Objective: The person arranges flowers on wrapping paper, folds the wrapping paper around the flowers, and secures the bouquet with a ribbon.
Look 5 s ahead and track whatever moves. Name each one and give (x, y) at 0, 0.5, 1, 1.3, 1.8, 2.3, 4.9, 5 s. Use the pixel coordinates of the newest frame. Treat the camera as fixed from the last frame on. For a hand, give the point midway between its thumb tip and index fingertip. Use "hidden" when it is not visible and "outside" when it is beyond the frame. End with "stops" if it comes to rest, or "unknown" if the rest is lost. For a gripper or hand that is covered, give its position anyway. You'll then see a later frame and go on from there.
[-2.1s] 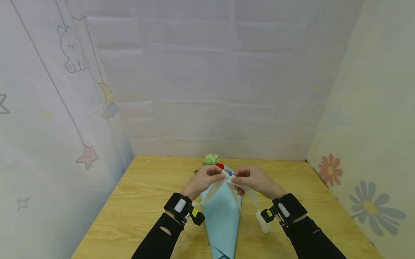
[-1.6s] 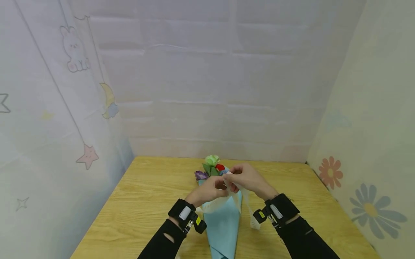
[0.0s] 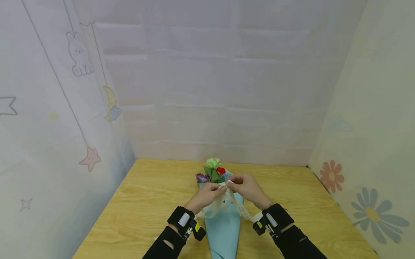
cream satin ribbon: (228, 190) (226, 191) (226, 192) (225, 197) (223, 206) (230, 209) (227, 208) (227, 208)
left hand: (229, 194) (229, 194) (218, 197) (205, 199) (195, 200) (186, 201) (162, 197) (181, 198)
right hand: (231, 185) (235, 185) (243, 189) (257, 190) (265, 202) (283, 206) unknown

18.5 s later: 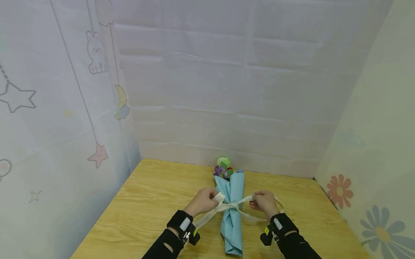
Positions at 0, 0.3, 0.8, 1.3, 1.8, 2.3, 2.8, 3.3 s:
left hand: (220, 204) (217, 209) (223, 205) (247, 244) (237, 196) (230, 196) (225, 193) unknown
right hand: (259, 197) (262, 199) (263, 194) (256, 186) (239, 185) (243, 214) (259, 240) unknown

